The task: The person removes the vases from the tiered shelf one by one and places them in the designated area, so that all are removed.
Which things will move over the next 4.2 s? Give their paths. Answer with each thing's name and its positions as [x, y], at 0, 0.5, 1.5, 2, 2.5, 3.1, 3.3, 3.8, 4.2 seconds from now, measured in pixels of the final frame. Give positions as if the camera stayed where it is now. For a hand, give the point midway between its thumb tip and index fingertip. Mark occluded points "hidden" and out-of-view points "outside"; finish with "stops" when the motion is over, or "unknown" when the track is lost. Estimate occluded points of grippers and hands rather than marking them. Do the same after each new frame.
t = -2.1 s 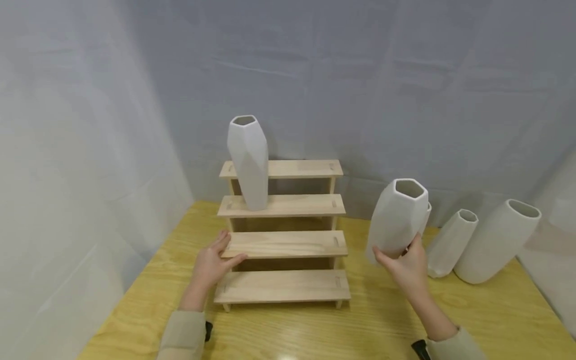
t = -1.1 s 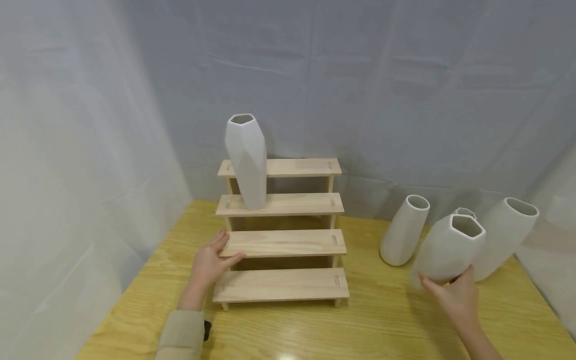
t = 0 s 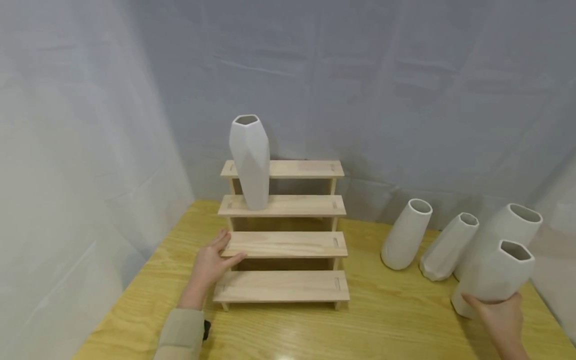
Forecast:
right hand: [471, 286] [464, 285] [489, 286] [457, 291] [397, 270] [336, 239] [322, 229] [289, 202] unknown

